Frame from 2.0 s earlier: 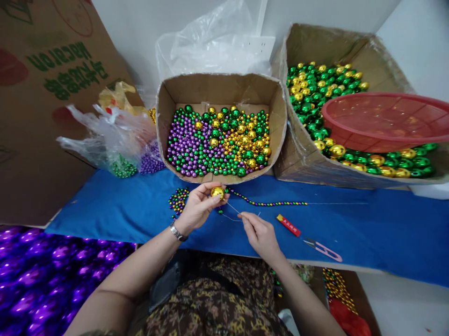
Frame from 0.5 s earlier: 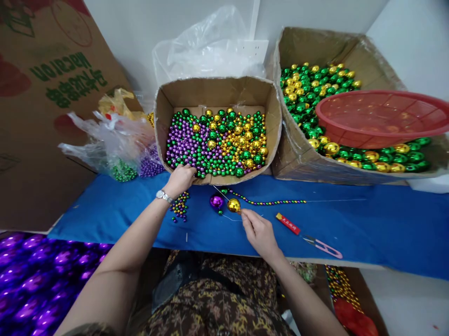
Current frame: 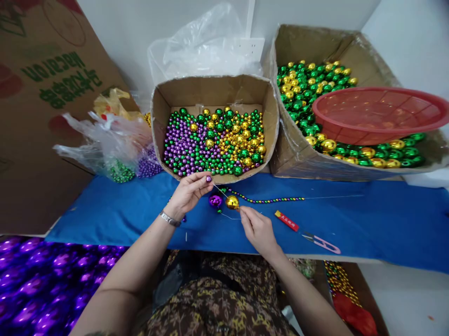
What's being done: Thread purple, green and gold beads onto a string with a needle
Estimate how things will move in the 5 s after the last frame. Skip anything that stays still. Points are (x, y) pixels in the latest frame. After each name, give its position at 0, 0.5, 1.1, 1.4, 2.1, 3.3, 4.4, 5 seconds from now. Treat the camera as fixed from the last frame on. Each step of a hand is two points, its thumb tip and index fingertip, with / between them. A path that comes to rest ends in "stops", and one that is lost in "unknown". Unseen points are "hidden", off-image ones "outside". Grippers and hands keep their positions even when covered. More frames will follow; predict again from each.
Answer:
long threaded needle: (224, 194) (232, 193) (243, 190) (229, 190) (238, 209) (241, 210) (244, 206) (246, 203)
large gold bead: (232, 203) (237, 200) (248, 197) (239, 200) (235, 205) (238, 206) (244, 205) (244, 202)
small purple bead: (208, 178) (227, 186) (242, 190) (232, 193) (228, 199) (234, 198) (239, 196) (239, 195)
large green bead: hidden hidden (226, 172) (211, 178) (216, 191) (228, 189) (232, 187) (232, 186)
left hand: (207, 177)/(209, 173) (220, 172)/(223, 166) (226, 168)/(231, 164) (209, 174)/(213, 169) (218, 191)/(219, 183) (199, 170)/(201, 170) (217, 157)/(220, 158) (222, 152)/(226, 155)
right hand: (242, 213)/(236, 209) (246, 211)/(239, 207) (256, 210)/(249, 205) (248, 211)/(242, 207) (243, 217)/(240, 210) (244, 213)/(241, 213) (251, 212)/(248, 213) (252, 210)/(249, 211)

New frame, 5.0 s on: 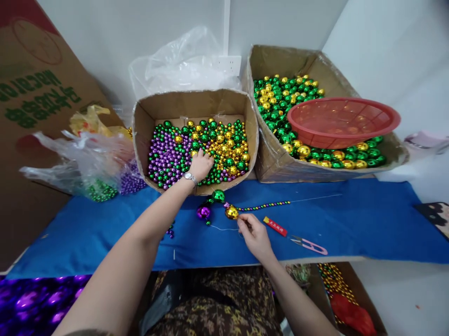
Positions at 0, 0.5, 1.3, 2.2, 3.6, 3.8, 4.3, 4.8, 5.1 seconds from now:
long threaded needle: (234, 213) (227, 210) hidden (228, 236) (393, 195) (385, 195) (277, 186) (197, 222) (195, 231)
large gold bead: (232, 213) (231, 214) hidden (225, 228) hidden hidden (201, 225) stops
small purple bead: (227, 205) (224, 206) hidden (223, 222) hidden hidden (212, 227) stops
large green bead: (219, 197) (216, 196) hidden (220, 215) hidden (223, 226) stops
small gold bead: hidden (204, 182) (199, 192) (216, 211) (226, 215) (231, 229) stops
extra-large purple bead: hidden hidden hidden hidden hidden hidden hidden (104, 248) (165, 215)
left hand: (209, 162)/(212, 165) (202, 182)/(204, 178) (196, 191)/(198, 187) (213, 205)/(212, 205) (222, 224)/(227, 210) (210, 234)/(213, 219) (96, 328)/outside (85, 246)/(101, 235) (151, 206)/(168, 203)

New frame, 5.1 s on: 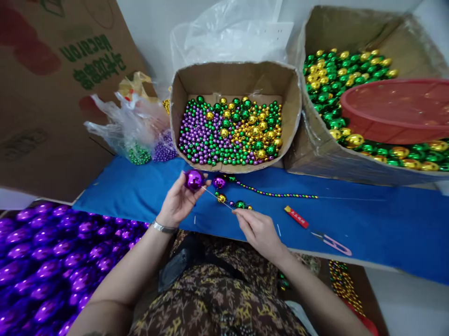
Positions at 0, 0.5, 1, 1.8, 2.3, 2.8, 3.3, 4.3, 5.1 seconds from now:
long threaded needle: (220, 200) (225, 198) (231, 204) (233, 189) (255, 184) (258, 185) (254, 184) (254, 189) (270, 184)
extra-large purple bead: (194, 180) (200, 181) (216, 191) (241, 198) (261, 194) (263, 193) (259, 193) (256, 192) (269, 203)
small green bead: hidden hidden hidden hidden hidden hidden (238, 154) (252, 173) (265, 194)
left hand: (183, 170)/(197, 171) (188, 170)/(204, 173) (212, 189)/(216, 179) (220, 177)/(230, 171) (226, 151)/(228, 151) (224, 160)/(225, 163) (236, 156)/(238, 153) (248, 173)/(246, 169) (267, 182)/(269, 176)
right hand: (239, 216)/(230, 212) (244, 216)/(236, 212) (241, 213)/(234, 211) (250, 208)/(244, 209) (268, 208)/(262, 209) (271, 206)/(265, 209) (267, 206)/(262, 208) (266, 206)/(260, 203) (276, 199)/(267, 196)

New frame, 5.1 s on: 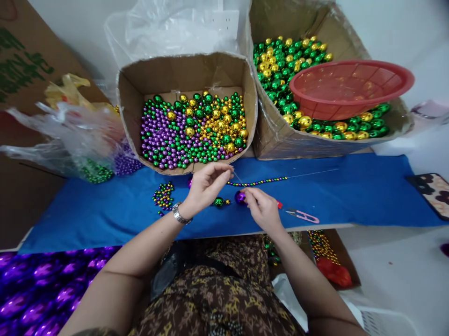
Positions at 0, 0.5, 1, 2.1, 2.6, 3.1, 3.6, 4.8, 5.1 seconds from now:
long threaded needle: (238, 178) (318, 143) (390, 144) (221, 187) (221, 190) (226, 193) (218, 187) (211, 197) (209, 208)
extra-large purple bead: (241, 197) (239, 192) (226, 189) (224, 195) stops
small green bead: (236, 188) (245, 195) (239, 195) stops
large gold bead: hidden hidden hidden (204, 161) (204, 169) (212, 175) (190, 166) (188, 179) (192, 196)
left hand: (232, 178)/(234, 172) (239, 200)/(246, 192) (232, 202)/(236, 195) (201, 157)/(201, 154) (202, 165)/(201, 161) (209, 173)/(208, 168) (186, 163)/(186, 159) (183, 176)/(185, 172) (188, 195)/(189, 188)
right hand: (246, 192)/(239, 190) (298, 179)/(287, 171) (354, 162)/(345, 159) (238, 206)/(230, 200) (237, 208)/(230, 202) (236, 206)/(229, 199) (236, 207)/(229, 201) (226, 212)/(220, 206) (221, 218)/(215, 214)

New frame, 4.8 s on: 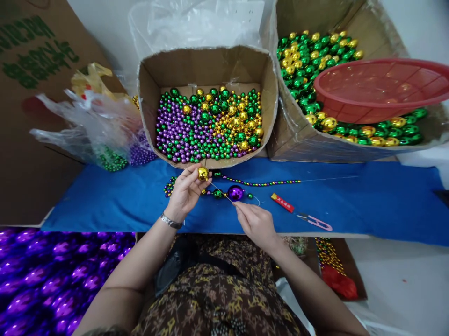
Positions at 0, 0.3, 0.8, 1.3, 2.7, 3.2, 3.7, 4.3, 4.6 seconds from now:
long threaded needle: (223, 193) (220, 205) (223, 206) (225, 205) (221, 192) (224, 190) (226, 186) (226, 185) (231, 180)
large gold bead: (203, 174) (205, 191) (207, 193) (208, 193) (231, 202) (233, 200) (234, 197) (234, 193) (240, 192)
small purple bead: hidden hidden hidden hidden hidden hidden hidden (212, 168) (234, 183)
left hand: (198, 170)/(200, 166) (202, 189)/(202, 182) (207, 195)/(204, 186) (209, 195)/(206, 186) (196, 163)/(197, 159) (199, 157)/(199, 155) (204, 155)/(206, 152) (211, 166)/(212, 163) (225, 154)/(228, 152)
right hand: (238, 209)/(232, 203) (232, 216)/(225, 211) (235, 217)/(227, 212) (236, 216)/(229, 211) (241, 212)/(234, 206) (243, 210)/(236, 206) (243, 207)/(237, 202) (244, 205)/(237, 201) (248, 203)/(241, 197)

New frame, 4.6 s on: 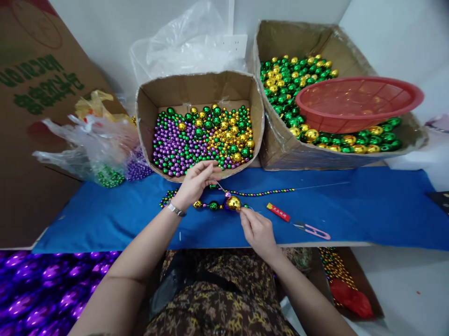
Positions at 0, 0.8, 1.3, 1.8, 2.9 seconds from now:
long threaded needle: (225, 191) (232, 188) (228, 191) (231, 203) (232, 209)
large green bead: hidden (220, 162) (215, 173) (218, 186) (218, 194)
left hand: (216, 167)/(220, 165) (219, 158)/(220, 154) (215, 172)/(215, 164) (219, 185)/(219, 178) (221, 199)/(216, 181)
right hand: (242, 214)/(235, 209) (249, 212)/(243, 209) (245, 214)/(239, 211) (241, 216)/(237, 214) (241, 219)/(237, 220)

